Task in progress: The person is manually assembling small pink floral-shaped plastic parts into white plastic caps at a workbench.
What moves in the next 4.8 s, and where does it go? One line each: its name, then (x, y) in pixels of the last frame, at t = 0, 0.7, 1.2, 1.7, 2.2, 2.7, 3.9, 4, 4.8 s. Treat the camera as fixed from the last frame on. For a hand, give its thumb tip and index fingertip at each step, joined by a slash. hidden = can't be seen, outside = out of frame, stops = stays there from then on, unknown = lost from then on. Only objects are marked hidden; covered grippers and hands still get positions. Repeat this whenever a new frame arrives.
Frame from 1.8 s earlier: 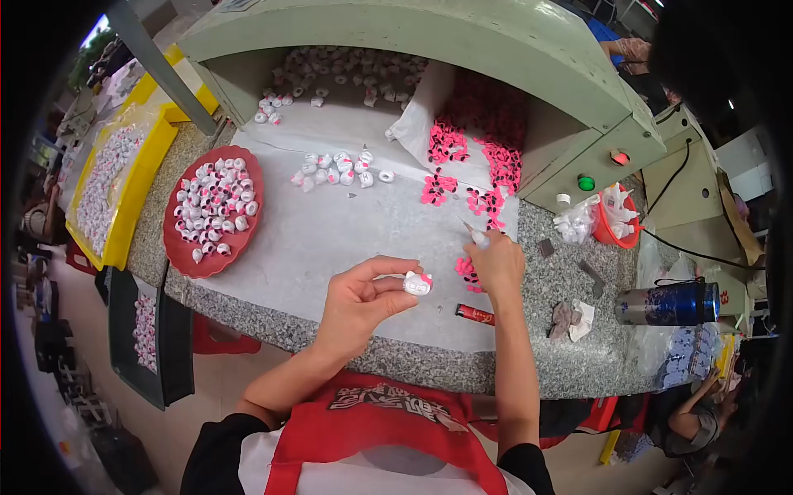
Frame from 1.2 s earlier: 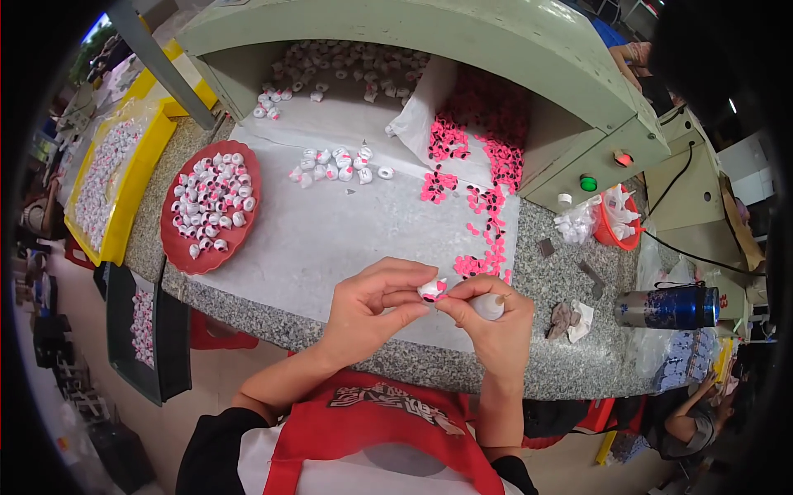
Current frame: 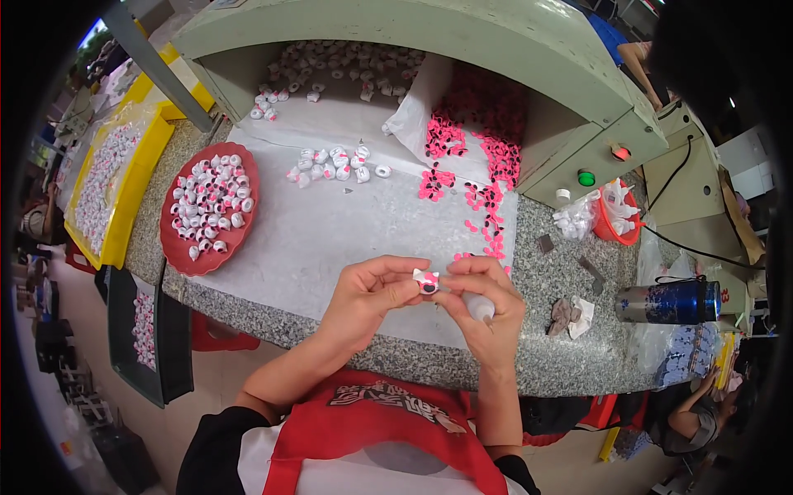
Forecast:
translucent glue bottle: (480, 307) (477, 309) (457, 278) (457, 311) (457, 306) (452, 283) (500, 357) (500, 357) (481, 354)
white plastic cap: (426, 281) (430, 304) (257, 206) (411, 297) (408, 301) hidden hidden hidden hidden
small pink and black plastic part: (428, 287) (434, 306) hidden hidden hidden hidden hidden hidden hidden
left hand: (414, 285)/(423, 265) (422, 315)/(426, 293) (259, 213)/(253, 197) (403, 311)/(407, 283) (402, 312)/(406, 287) (281, 172)/(281, 154) (426, 292)/(431, 249) (427, 292)/(433, 248) (418, 290)/(429, 254)
right hand: (438, 295)/(444, 280) (435, 312)/(441, 296) (422, 272)/(426, 255) (418, 308)/(423, 280) (415, 309)/(418, 295) (417, 279)/(425, 253) (485, 360)/(503, 336) (484, 359)/(502, 335) (463, 349)/(476, 332)

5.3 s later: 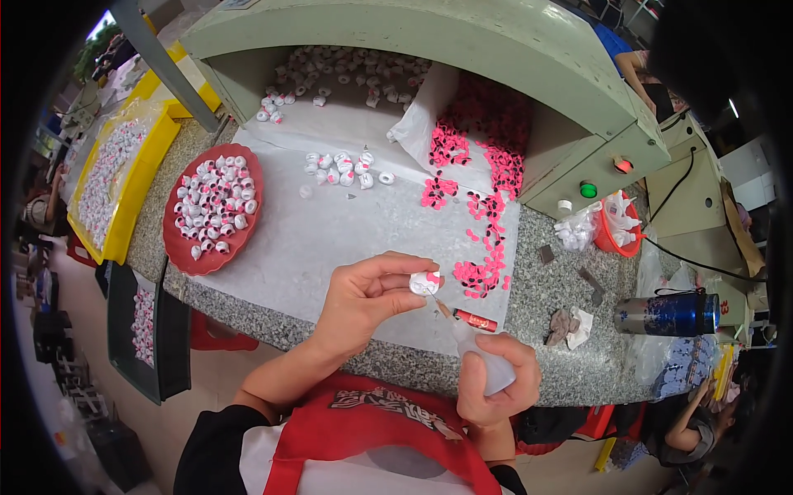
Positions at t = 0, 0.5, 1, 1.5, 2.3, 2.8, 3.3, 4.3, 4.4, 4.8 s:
translucent glue bottle: (487, 364) (491, 364) (491, 357) (488, 355) (481, 227) (500, 243) (482, 233) (478, 328) (475, 327) (479, 338)
white plastic cap: (425, 283) (422, 283) (419, 283) (418, 283) (404, 280) (416, 282) (420, 285) (428, 293) (425, 296) (431, 305)
small pink and black plastic part: hidden hidden hidden hidden hidden hidden hidden (423, 300) (431, 299) (439, 310)
left hand: (419, 302)/(426, 266) (414, 305)/(423, 264) (412, 303)/(420, 260) (410, 302)/(420, 260) (400, 298)/(403, 257) (412, 300)/(417, 266) unknown
right hand: (466, 351)/(489, 337) (471, 351)/(492, 338) (479, 348)/(492, 331) (469, 346)/(488, 332) (477, 236)/(488, 225) (485, 248)/(488, 244) (472, 240)/(488, 233) (434, 305)/(445, 298) (435, 308)/(448, 300) (438, 320)/(446, 304)

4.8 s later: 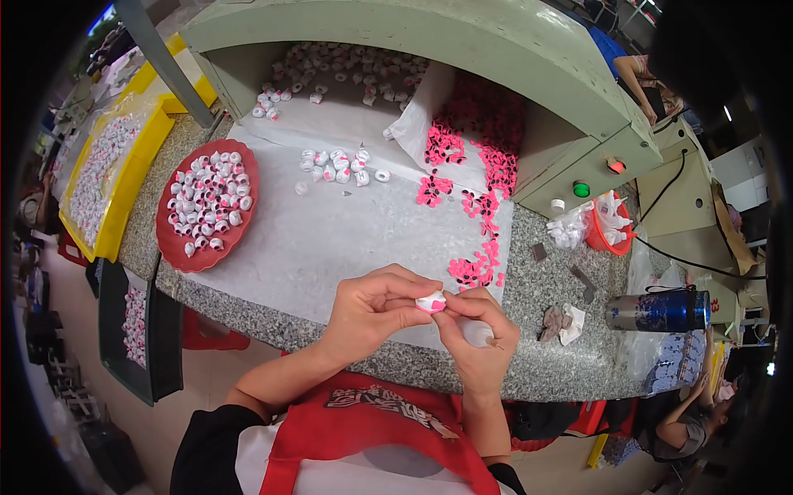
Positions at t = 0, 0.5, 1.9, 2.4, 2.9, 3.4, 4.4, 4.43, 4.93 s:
translucent glue bottle: (477, 333) (483, 324) (454, 289) (477, 292) (487, 360) (483, 359) (492, 364) (492, 364) (538, 297)
white plastic cap: hidden hidden (305, 188) (403, 246) (432, 281) (428, 285) (422, 283) (422, 284) (444, 293)
left hand: (423, 316)/(430, 291) (422, 309)/(430, 284) (251, 197)/(243, 177) (393, 255)/(408, 226) (425, 298)/(429, 266) (422, 297)/(426, 267) (419, 304)/(417, 266) (418, 303)/(416, 266) (433, 312)/(437, 276)
right hand: (436, 316)/(444, 300) (438, 314)/(446, 301) (421, 283)/(432, 262) (464, 301)/(489, 275) (470, 352)/(493, 337) (466, 351)/(480, 336) (474, 350)/(492, 339) (475, 351)/(489, 339) (525, 290)/(530, 288)

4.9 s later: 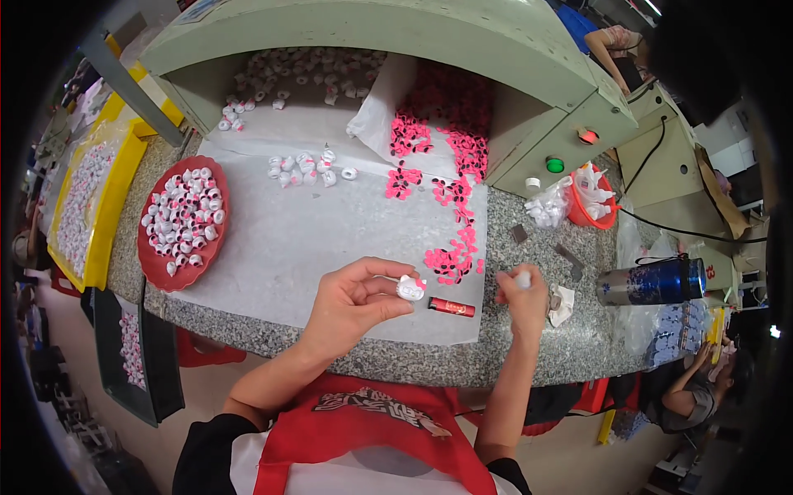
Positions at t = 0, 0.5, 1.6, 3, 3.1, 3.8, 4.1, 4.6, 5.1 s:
translucent glue bottle: (522, 281) (515, 290) (457, 320) (451, 316) (450, 313) (457, 308) (457, 318) (450, 324) (461, 310)
white plastic cap: (411, 287) (405, 286) (402, 288) (397, 293) (396, 289) (400, 290) (398, 296) (395, 300) (413, 305)
small pink and black plastic part: hidden (474, 274) (410, 293) (405, 296) (402, 291) hidden hidden hidden hidden
left hand: (405, 307)/(406, 270) (403, 304)/(403, 274) (395, 305)/(404, 277) (390, 301)/(400, 278) (389, 298)/(398, 274) (395, 296)/(397, 269) (397, 307)/(400, 284) (392, 309)/(394, 287) (415, 316)/(405, 295)
right hand: (507, 274)/(513, 272) (478, 279)/(478, 273) (414, 306)/(427, 302) (407, 307)/(418, 291) (406, 305)/(417, 288) (408, 306)/(418, 281) (410, 308)/(414, 293) (408, 309)/(415, 284) (430, 304)/(422, 289)

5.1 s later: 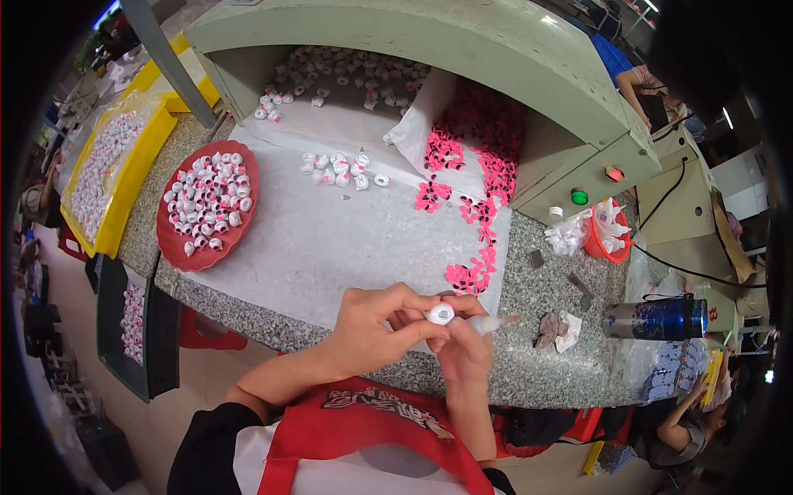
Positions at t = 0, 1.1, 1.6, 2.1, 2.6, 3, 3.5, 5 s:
translucent glue bottle: (482, 324) (437, 310) (428, 297) (452, 307) (464, 307) (503, 342) (473, 363) (475, 365)
white plastic cap: (440, 314) (425, 282) hidden hidden hidden hidden hidden hidden
white plastic cap: hidden hidden hidden hidden (401, 244) (418, 288) (416, 285) (412, 285)
left hand: (437, 325)/(432, 304) (418, 292)/(417, 279) (280, 188)/(253, 161) (321, 179)/(318, 158) (381, 240)/(401, 226) (408, 295)/(423, 269) (413, 302)/(409, 270) (407, 303)/(403, 271)
right hand: (453, 315)/(447, 300) (448, 283)/(440, 259) (405, 276)/(408, 269) (419, 294)/(424, 286) (444, 307)/(469, 278) (503, 343)/(515, 318) (453, 355)/(475, 339) (457, 358)/(478, 343)

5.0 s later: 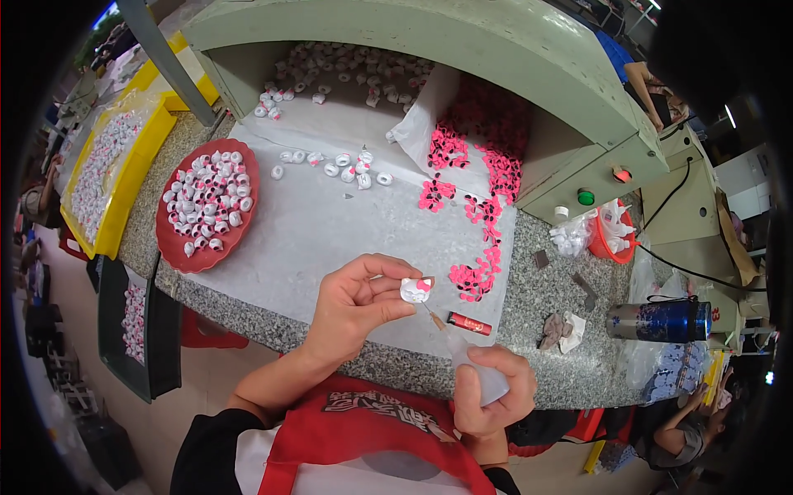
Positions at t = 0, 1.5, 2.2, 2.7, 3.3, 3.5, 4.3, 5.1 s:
translucent glue bottle: (480, 371) (504, 350) (459, 277) (490, 280) (479, 310) (470, 320) (467, 334) (464, 326)
white plastic cap: (415, 290) (410, 285) (402, 291) (406, 293) (416, 296) (419, 299) (417, 305) (426, 304)
left hand: (410, 308)/(406, 275) (404, 302)/(408, 268) (398, 304)/(402, 270) (400, 308)/(405, 274) (407, 308)/(416, 282) (407, 313)/(417, 285) (411, 315)/(421, 294) (406, 294)/(419, 284)
right hand: (461, 364)/(482, 349) (484, 352)/(496, 331) (452, 275)/(461, 268) (460, 279)/(460, 265) (430, 308)/(442, 303) (423, 312)/(436, 304) (425, 319)/(434, 305) (425, 317)/(441, 292)

